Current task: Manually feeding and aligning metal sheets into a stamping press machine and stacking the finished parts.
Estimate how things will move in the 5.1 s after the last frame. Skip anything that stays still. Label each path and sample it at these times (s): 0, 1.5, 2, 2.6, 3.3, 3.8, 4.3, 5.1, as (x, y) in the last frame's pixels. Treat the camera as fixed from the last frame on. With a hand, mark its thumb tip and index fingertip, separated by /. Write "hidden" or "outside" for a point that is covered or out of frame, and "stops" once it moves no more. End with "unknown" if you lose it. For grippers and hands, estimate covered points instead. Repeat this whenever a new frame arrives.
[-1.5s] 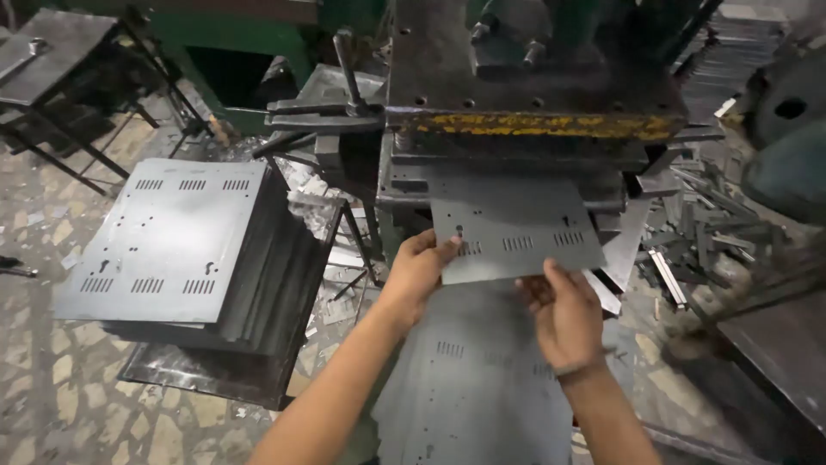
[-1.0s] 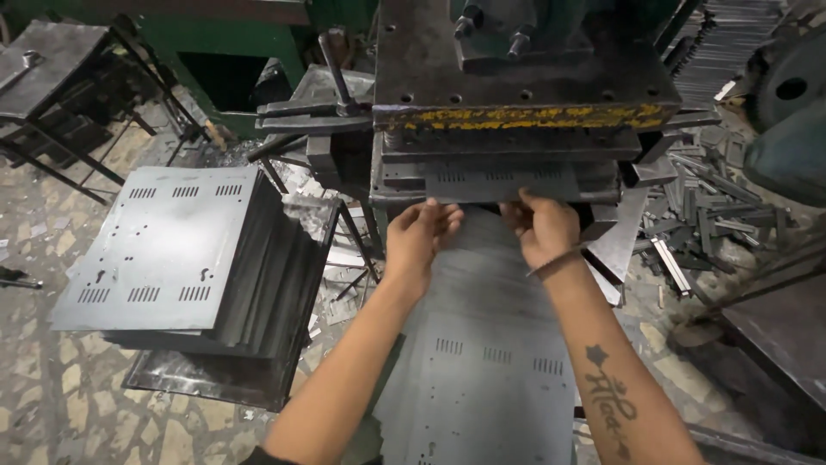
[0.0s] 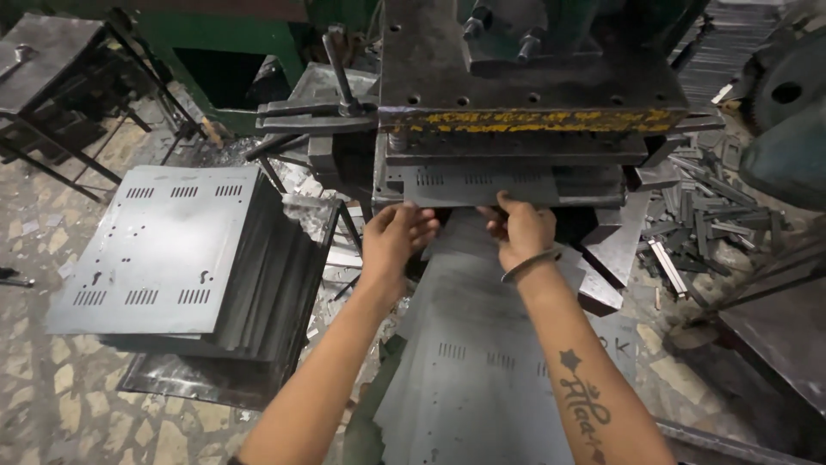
slotted grey metal sheet: (480, 183) (474, 410) stops
slotted grey metal sheet: (161, 244) (139, 267) (129, 286) (344, 207) (424, 261) (519, 190) (537, 183) (486, 185)
left hand: (407, 206)/(416, 207) (28, 398)/(110, 389) (29, 372)/(47, 364) (314, 272)/(300, 246) (403, 345)/(382, 311) (453, 203)/(450, 203) (469, 195)/(462, 197) (417, 192)/(416, 194)
right hand: (505, 194)/(509, 198) (540, 410)/(523, 395) (523, 411)/(503, 421) (479, 358)/(457, 340) (512, 331)/(493, 319) (542, 204)/(541, 208) (555, 189)/(557, 195) (506, 192)/(510, 199)

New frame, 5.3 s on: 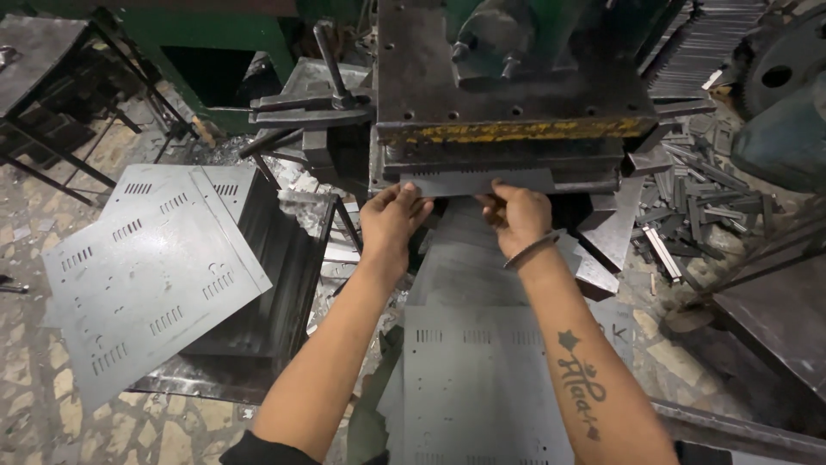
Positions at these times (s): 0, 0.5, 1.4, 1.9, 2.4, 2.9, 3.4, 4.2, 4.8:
slotted grey metal sheet: (475, 178) (479, 245) (483, 402) (483, 402) (483, 402) (483, 402) (483, 402) (483, 402) hidden
slotted grey metal sheet: (152, 276) (152, 276) (135, 301) (328, 289) (499, 183) (528, 173) (474, 173) (478, 179) (500, 354)
left hand: (407, 183)/(407, 185) (423, 340)/(421, 283) (50, 355)/(63, 389) (238, 318)/(255, 312) (438, 199)/(420, 207) (457, 189)/(448, 193) (408, 190)/(402, 194) (410, 187)/(412, 188) (420, 447)/(431, 424)
right hand: (495, 182)/(498, 187) (511, 321)/(502, 325) (518, 407)/(499, 420) (453, 417)/(441, 390) (535, 202)/(542, 215) (555, 187)/(554, 184) (507, 186)/(505, 189) (510, 183)/(508, 188) outside

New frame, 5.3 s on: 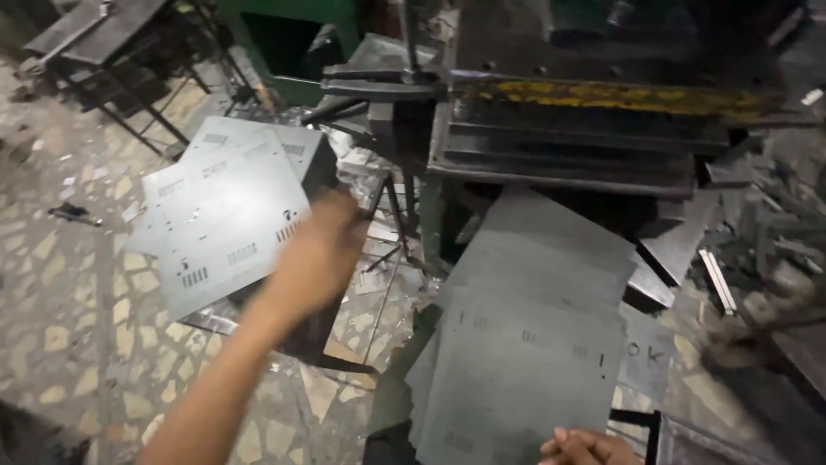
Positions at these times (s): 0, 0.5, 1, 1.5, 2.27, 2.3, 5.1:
slotted grey metal sheet: (230, 220) (207, 224) (543, 219) (583, 163) (552, 158) (550, 157) (508, 384)
left hand: (358, 234)/(358, 210) (123, 284)/(146, 284) (464, 231)/(481, 242) (514, 172)/(520, 176) (478, 169)/(483, 174) (477, 169)/(482, 174) (161, 253)/(141, 259)
right hand: (563, 434)/(552, 450) (532, 415)/(521, 427) (571, 297)/(543, 293) (608, 174)/(603, 181) (573, 170)/(571, 179) (572, 170)/(570, 179) unknown

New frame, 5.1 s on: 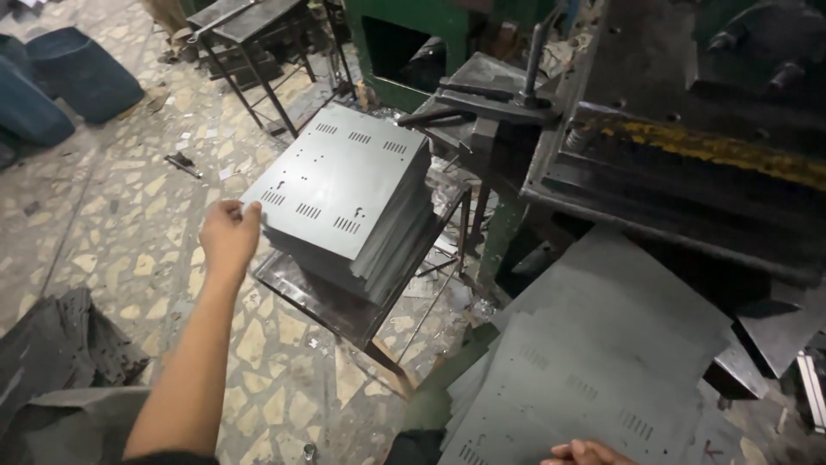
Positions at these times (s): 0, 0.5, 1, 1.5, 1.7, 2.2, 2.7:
slotted grey metal sheet: (336, 176) (341, 176) (284, 178) (514, 240) (632, 266) (686, 222) (683, 219)
left hand: (258, 208)/(239, 209) (273, 216)/(273, 224) (202, 234)/(199, 209) (411, 260)/(411, 238) (537, 277)/(530, 255) (604, 211)/(600, 213) (601, 209)/(594, 210)

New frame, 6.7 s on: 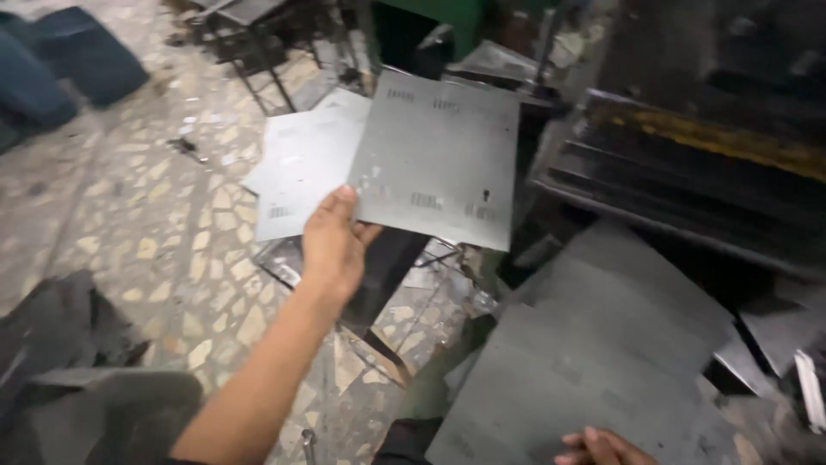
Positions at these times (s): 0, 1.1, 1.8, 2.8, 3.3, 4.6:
slotted grey metal sheet: (436, 158) (683, 217) (678, 209) (649, 201) (650, 208) hidden
left hand: (342, 191)/(359, 185) (600, 211)/(592, 212) (595, 201)/(591, 202) (568, 193)/(563, 195) (551, 204)/(563, 218) (533, 315)/(525, 303)

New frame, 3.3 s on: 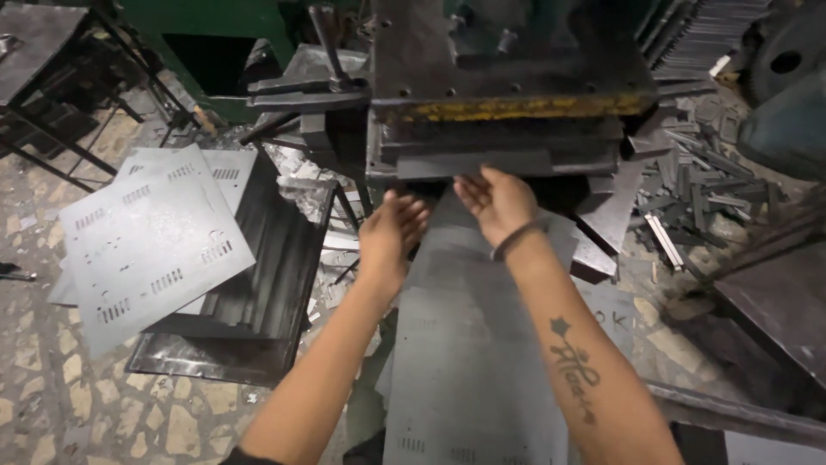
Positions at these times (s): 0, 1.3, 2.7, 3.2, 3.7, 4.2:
bundle of slotted metal sheets: hidden (479, 385) (493, 407) (501, 432) (526, 357) (511, 325)
left hand: (385, 192)/(407, 199) (419, 296)/(415, 286) (447, 317)/(427, 302) (477, 362)/(452, 334) (466, 354)/(439, 309) (446, 339)/(439, 303)
right hand: (489, 165)/(487, 174) (546, 318)/(529, 331) (561, 355)/(585, 335) (561, 388)/(574, 386) (587, 360)/(618, 335) (579, 355)/(597, 324)

